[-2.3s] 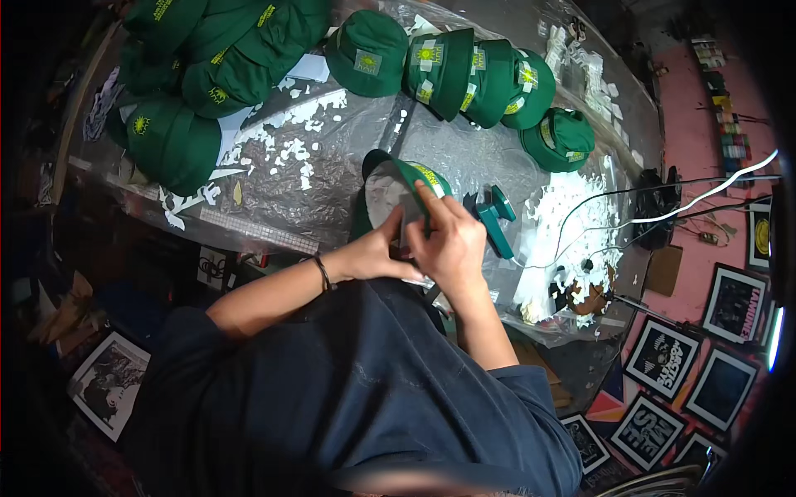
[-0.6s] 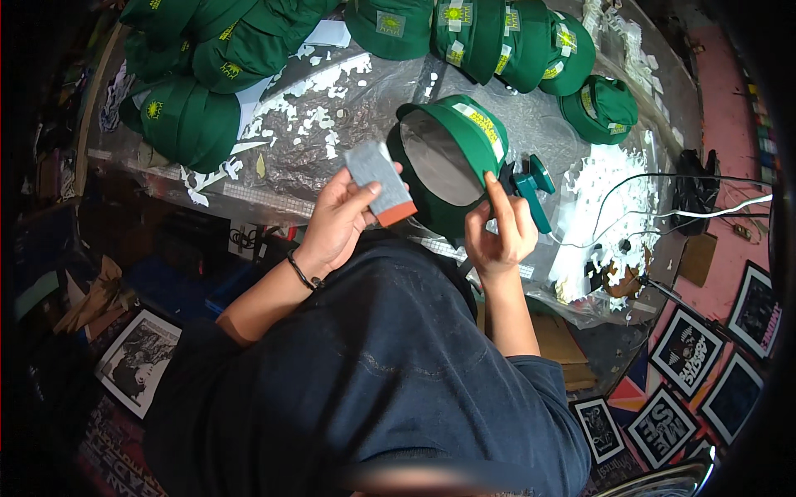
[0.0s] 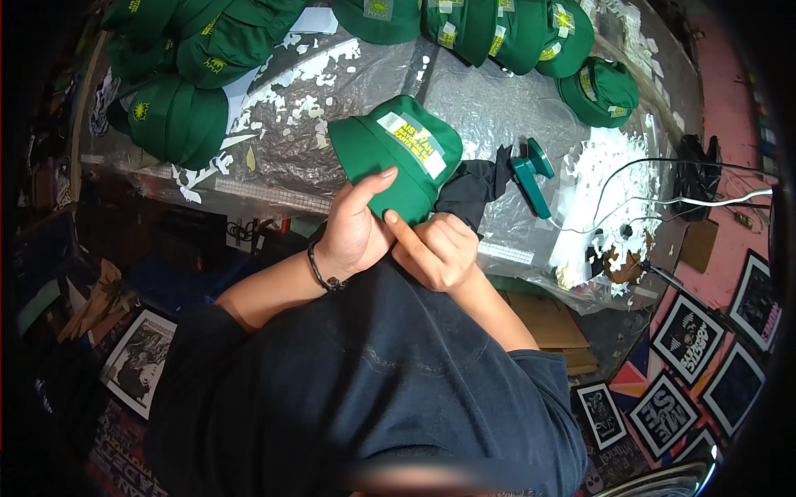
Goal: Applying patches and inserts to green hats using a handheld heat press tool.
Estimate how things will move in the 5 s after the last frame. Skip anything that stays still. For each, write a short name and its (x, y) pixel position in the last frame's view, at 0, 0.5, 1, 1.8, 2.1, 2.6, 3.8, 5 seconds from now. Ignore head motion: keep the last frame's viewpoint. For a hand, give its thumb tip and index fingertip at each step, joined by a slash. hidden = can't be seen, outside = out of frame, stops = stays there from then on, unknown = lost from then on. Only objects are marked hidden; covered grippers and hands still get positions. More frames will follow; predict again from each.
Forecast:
green bucket hat with yellow lettering: (396, 157) (396, 154) (397, 164) (414, 177) (414, 179) (413, 182) (404, 188) (397, 168)
piece of white tape: (389, 123) (395, 119) (406, 144) (427, 167) (427, 164) (425, 158) (419, 161) (399, 144)
left hand: (375, 167)/(406, 154) (371, 165)/(398, 154) (361, 203)/(393, 172) (379, 202)/(417, 181) (383, 202)/(419, 183) (387, 198)/(415, 181) (379, 218)/(407, 185) (366, 203)/(403, 165)
right hand: (408, 237)/(393, 213) (395, 243)/(379, 214) (479, 172)/(501, 142) (464, 185)/(463, 183) (472, 180)/(472, 182) (473, 169)/(474, 170) (470, 169)/(470, 170) (385, 241)/(427, 180)

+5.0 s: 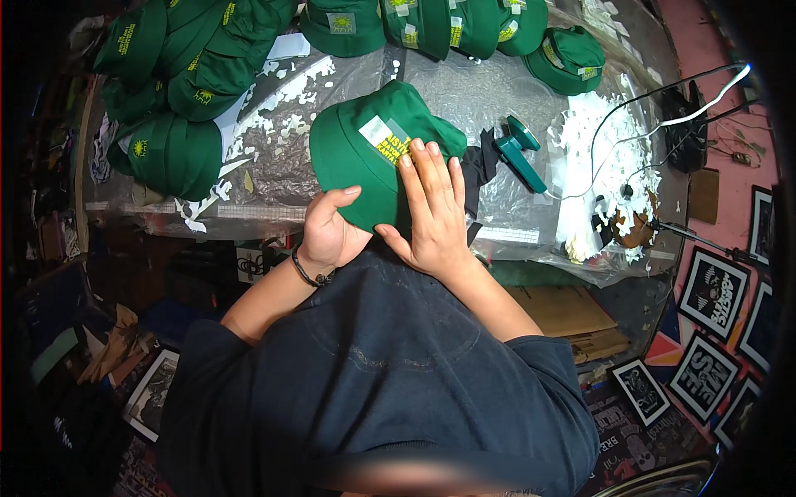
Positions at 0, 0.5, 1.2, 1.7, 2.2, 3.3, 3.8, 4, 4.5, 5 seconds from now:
green bucket hat with yellow lettering: (377, 152) (376, 152) (373, 153) (373, 150) (376, 155) (377, 130) (370, 149) (363, 160) (356, 154) (327, 170)
teal handheld heat press: (519, 152) (519, 152) (519, 152) (519, 152) (516, 148) (430, 151) (414, 164) (403, 172) (394, 168) (360, 186)
piece of white tape: (374, 129) (370, 134) (372, 130) (374, 129) (358, 122) hidden hidden hidden hidden hidden
left hand: (352, 187)/(383, 149) (345, 192)/(378, 151) (347, 178)/(375, 146) (351, 173)/(377, 145) (330, 163)/(354, 140) (371, 185)/(382, 141) (345, 190)/(367, 154) (334, 187)/(367, 166) (370, 194)/(374, 169) (347, 198)/(345, 168)
right hand: (378, 224)/(407, 157) (379, 226)/(405, 160) (379, 226)/(400, 158) (378, 224)/(384, 156) (509, 173)/(527, 159) (430, 187)/(451, 156) (417, 196)/(436, 173) (412, 199)/(430, 182) (401, 200)/(423, 185) (365, 214)/(392, 192)

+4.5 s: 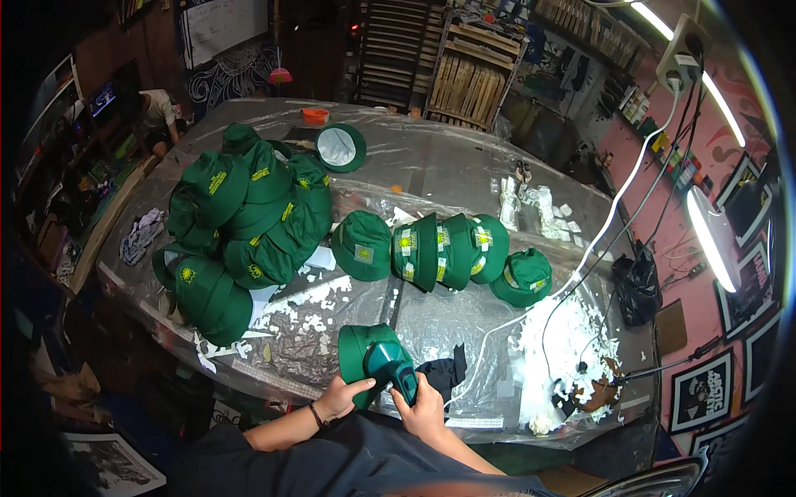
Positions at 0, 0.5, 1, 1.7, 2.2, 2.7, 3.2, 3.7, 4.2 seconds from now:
green bucket hat with yellow lettering: (366, 355) (343, 362) (345, 357) (359, 353) (360, 355) (359, 359) (366, 356) (370, 365) (368, 356)
teal handheld heat press: (392, 368) (367, 376) (367, 371) (384, 367) (379, 370) (378, 373) (396, 369) (399, 371) (396, 361)
left hand: (372, 384)/(377, 367) (354, 384)/(355, 364) (358, 375)/(358, 360) (367, 370)/(369, 356) (360, 368)/(365, 356) (360, 369)/(363, 354) (383, 372)/(382, 356) (374, 387)/(377, 363) (349, 360)/(373, 352)
right hand: (394, 390)/(410, 381) (368, 396)/(388, 384) (366, 391)/(387, 381) (376, 391)/(400, 373) (601, 482)/(514, 426) (536, 475)/(476, 400) (395, 398)/(414, 362) (402, 398)/(421, 365) (398, 388)/(418, 357)

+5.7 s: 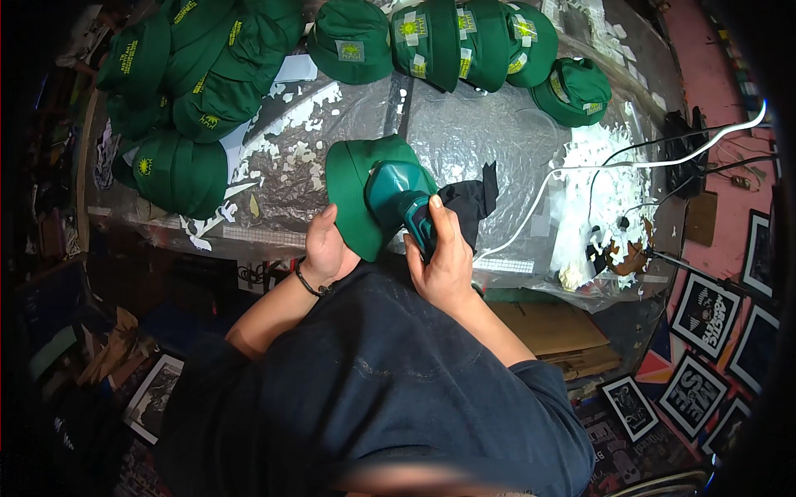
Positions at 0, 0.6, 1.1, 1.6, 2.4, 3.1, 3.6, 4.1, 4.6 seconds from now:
green bucket hat with yellow lettering: hidden (363, 191) (346, 196) (349, 209) (397, 207) (400, 207) (403, 207) (411, 212) (414, 210)
teal handheld heat press: (404, 203) (401, 204) (525, 166) (523, 180) stops
black cloth: (468, 204) (468, 204) (468, 204) (468, 204) (560, 243) stops
piece of white tape: hidden hidden (325, 167) (318, 187) (384, 172) (408, 180) (418, 178) (429, 186) (426, 181)
right hand: (409, 236)/(438, 196) (409, 238)/(433, 190) (513, 185)/(531, 167) (507, 201)/(519, 185) (532, 249)/(549, 239) (432, 252)/(423, 234) (442, 247)/(437, 226) (449, 249)/(444, 237) (485, 270)/(485, 263)

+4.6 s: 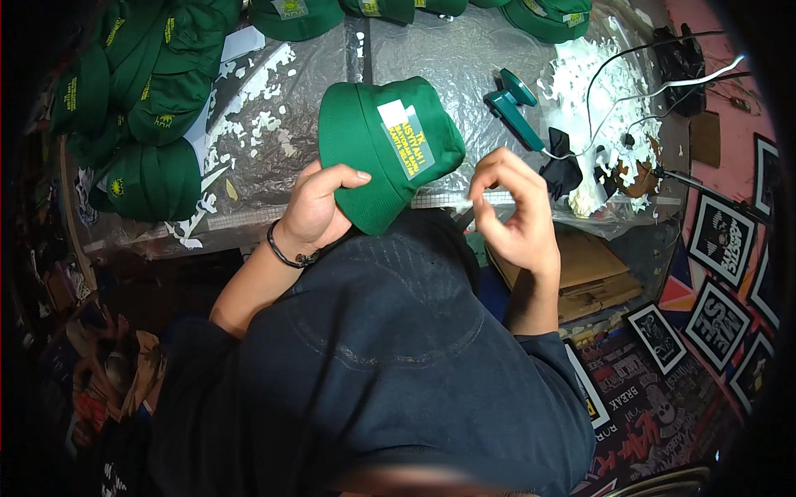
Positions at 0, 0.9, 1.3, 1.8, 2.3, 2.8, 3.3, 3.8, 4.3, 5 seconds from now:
green bucket hat with yellow lettering: (384, 149) (399, 150) (396, 149) (402, 152) (403, 153) (392, 149) (379, 153) (393, 178) (426, 187) (423, 183)
piece of white tape: (392, 113) (434, 133) (421, 131) (433, 131) (466, 118) (506, 126) (571, 189) (593, 207) hidden hidden
left hand: (361, 174)/(388, 140) (388, 201)/(407, 172) (381, 194)/(399, 164) (382, 193)/(398, 164) (377, 187)/(396, 151) (357, 170)/(386, 136) (332, 171)/(357, 140) (345, 199)/(365, 168) (379, 217)/(407, 175) (384, 210)/(412, 171)
right hand: (481, 203)/(479, 195) (435, 161)/(449, 138) (428, 151)/(450, 124) (440, 139)/(462, 129) (479, 119)/(515, 100) (518, 131)/(534, 111) (576, 196)/(594, 198) (594, 211)/(600, 210) (579, 208)/(591, 207) (585, 198)/(583, 210)

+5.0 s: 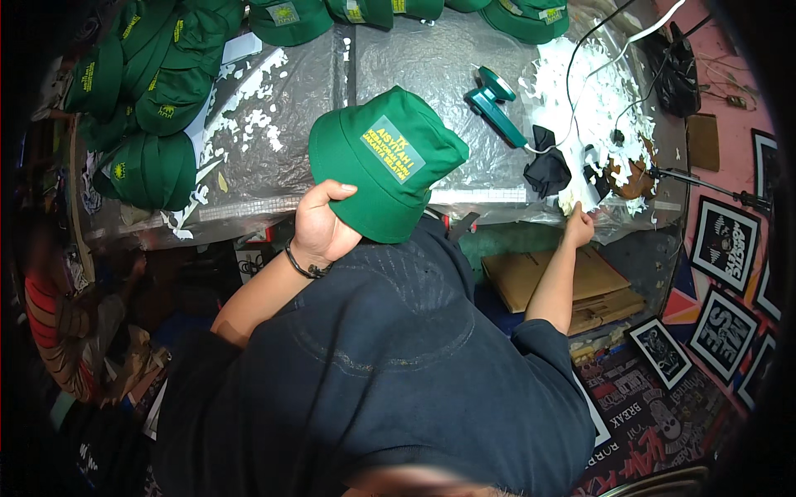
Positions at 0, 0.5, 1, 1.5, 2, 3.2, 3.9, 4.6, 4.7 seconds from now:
green bucket hat with yellow lettering: (386, 162) (377, 143) (368, 133) (367, 124) (349, 104) (349, 110) (345, 113) (353, 121) (355, 121)
left hand: (345, 186)/(376, 151) (335, 168)/(371, 135) (331, 169)/(362, 131) (332, 156)/(366, 123) (315, 149)/(349, 106) (324, 167)/(355, 122) (325, 169)/(356, 126) (342, 176)/(365, 140) (344, 178)/(366, 141)
right hand: (577, 200)/(576, 214) (559, 180)/(563, 179) (435, 126)/(438, 113) (433, 118)/(447, 97) (369, 164)/(392, 111) (368, 192)/(381, 148) (367, 193)/(377, 151) (329, 211)/(371, 108) (330, 209)/(371, 107)

